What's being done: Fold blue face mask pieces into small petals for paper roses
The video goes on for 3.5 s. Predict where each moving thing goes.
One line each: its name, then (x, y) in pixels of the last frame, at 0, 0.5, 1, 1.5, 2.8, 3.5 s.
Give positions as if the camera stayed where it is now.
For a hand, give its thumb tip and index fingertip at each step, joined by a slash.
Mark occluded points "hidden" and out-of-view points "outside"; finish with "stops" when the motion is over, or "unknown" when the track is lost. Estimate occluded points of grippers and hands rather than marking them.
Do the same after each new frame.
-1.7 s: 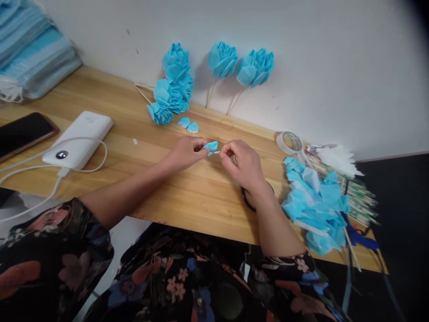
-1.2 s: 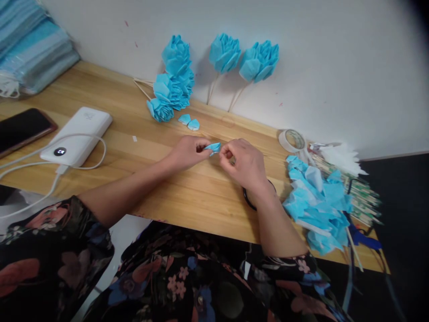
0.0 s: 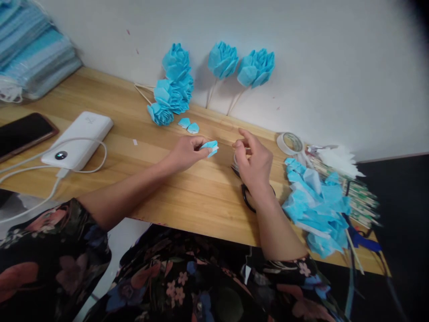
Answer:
right hand: (236, 143)/(233, 132) (217, 153)/(218, 133) (218, 152)/(219, 135) (221, 148)/(221, 134) (214, 155)/(212, 137) (220, 150)/(219, 135)

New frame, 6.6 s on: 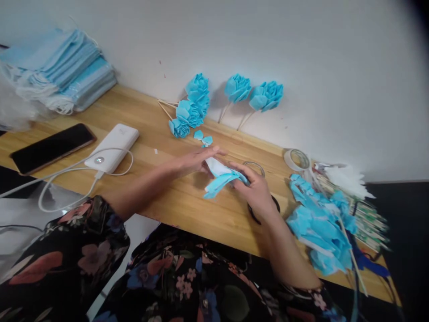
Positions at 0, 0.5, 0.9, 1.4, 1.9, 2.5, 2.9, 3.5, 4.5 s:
bunch of blue and white mask pieces: (222, 177) (228, 176) (212, 182) (215, 198) stops
black scissors: (261, 208) (261, 208) (261, 208) (246, 177) (256, 185) (284, 201) stops
thin tape ring: (253, 171) (253, 171) (253, 171) (253, 171) (262, 173) (278, 178) stops
left hand: (221, 149)/(227, 155) (216, 162)/(220, 151) (210, 159)/(216, 146) (211, 153)/(214, 144) (207, 149)/(210, 140) (215, 156)/(220, 146) (217, 158)/(223, 147) (226, 144)/(226, 133) (223, 147)/(222, 136)
right hand: (232, 180)/(228, 163) (233, 184)/(238, 156) (223, 193)/(223, 163) (244, 183)/(240, 171) (253, 188)/(255, 178) (236, 173)/(240, 154) (231, 169)/(230, 150) (238, 160)/(249, 136) (247, 150)/(244, 154)

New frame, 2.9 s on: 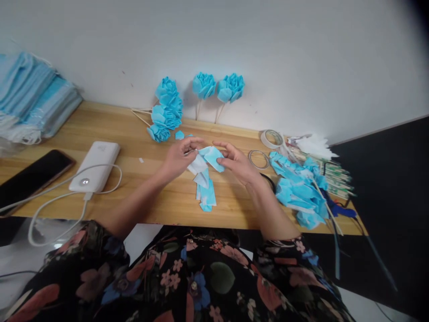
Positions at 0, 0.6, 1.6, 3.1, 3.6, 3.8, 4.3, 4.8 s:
blue and white mask square: hidden hidden (221, 138) (210, 147) (212, 147) (212, 148) stops
left hand: (200, 153)/(204, 142) (205, 139)/(204, 129) (203, 142)/(201, 133) (208, 145)/(202, 151) (203, 139)/(201, 143) (207, 146)/(204, 145) (206, 149)/(205, 141) (204, 146)/(201, 140)
right hand: (214, 160)/(211, 144) (219, 151)/(224, 128) (225, 141)/(224, 145) (218, 144)/(214, 151) (217, 144)/(216, 151) (216, 145)/(214, 151) (215, 147)/(214, 153) (219, 143)/(215, 150)

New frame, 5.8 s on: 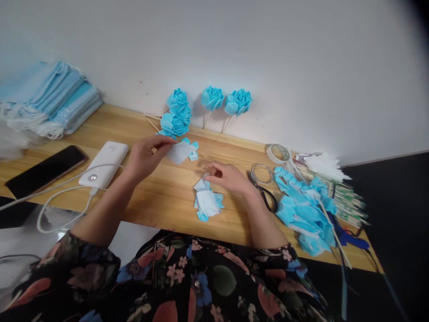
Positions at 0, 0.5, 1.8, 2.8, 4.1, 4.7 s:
small folded blue petal: (193, 156) (193, 156) (200, 149) (206, 147) hidden hidden
bunch of blue and white mask pieces: (208, 200) (208, 200) (208, 200) (208, 200) (209, 174) (205, 168)
blue and white mask square: (179, 153) (176, 168) (176, 172) stops
white mask square: hidden hidden hidden hidden (208, 160) (203, 149)
left hand: (170, 145)/(175, 143) (176, 164)/(180, 157) (187, 147)/(196, 146) (188, 146)/(194, 148) (210, 148)/(214, 150) (209, 152)/(206, 151)
right hand: (205, 178)/(204, 171) (214, 170)/(206, 161) (207, 150)/(203, 148) (211, 145)/(206, 141) (216, 156)/(215, 145) (203, 168)/(206, 144)

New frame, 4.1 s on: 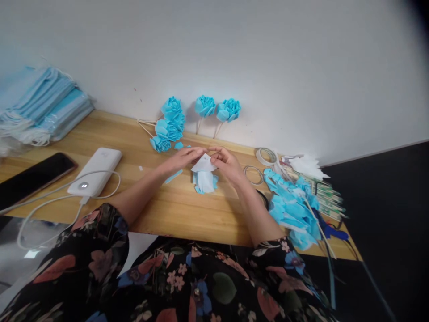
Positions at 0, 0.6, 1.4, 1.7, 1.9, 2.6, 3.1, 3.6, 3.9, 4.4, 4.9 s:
bunch of blue and white mask pieces: (204, 177) (201, 172) (201, 199) (201, 199) (201, 199) (201, 199) (201, 199) (201, 199) (201, 199) (200, 198) (198, 195)
white mask square: (204, 164) (199, 153) (199, 154) (206, 156) (208, 156) (207, 162) (207, 160) (182, 151) (163, 164) stops
left hand: (205, 152)/(208, 154) (204, 156)/(201, 155) (202, 152)/(199, 154) (204, 153)/(199, 155) (202, 151)/(197, 152) (204, 159)/(208, 145) (201, 156)/(204, 142) (177, 144)/(181, 134) (157, 156)/(162, 152) (187, 185)/(189, 185) (199, 191)/(200, 193)
right hand: (210, 159)/(209, 150) (198, 172)/(201, 149) (204, 166)/(210, 145) (213, 153)/(214, 142) (217, 153)/(217, 143) (220, 151)/(215, 144) (216, 155)/(218, 143) (213, 157)/(213, 144) (214, 155)/(213, 144) (209, 215)/(202, 202) (224, 182)/(220, 180)

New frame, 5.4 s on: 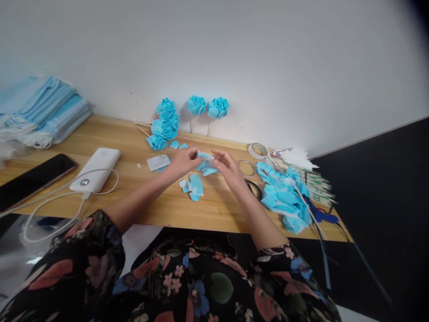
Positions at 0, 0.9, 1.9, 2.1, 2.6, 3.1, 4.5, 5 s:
blue mask piece: (206, 163) (199, 154) (207, 163) (205, 164) (198, 158) (206, 153) (201, 155) (196, 152)
blue mask piece: hidden (211, 164) (210, 159) (208, 161) (206, 156) (210, 153) (212, 161) (217, 155)
left hand: (204, 159)/(198, 161) (202, 148)/(197, 152) (208, 161)/(204, 156) (206, 161)/(201, 156) (201, 156)/(196, 150) (205, 160)/(203, 162) (199, 158)/(197, 163) (193, 152)/(192, 157)
right hand: (212, 161)/(211, 153) (220, 164)/(216, 156) (210, 159)/(210, 147) (211, 158)/(211, 148) (212, 161)/(208, 159) (213, 162)/(210, 164) (218, 158)/(217, 162) (226, 155)/(226, 161)

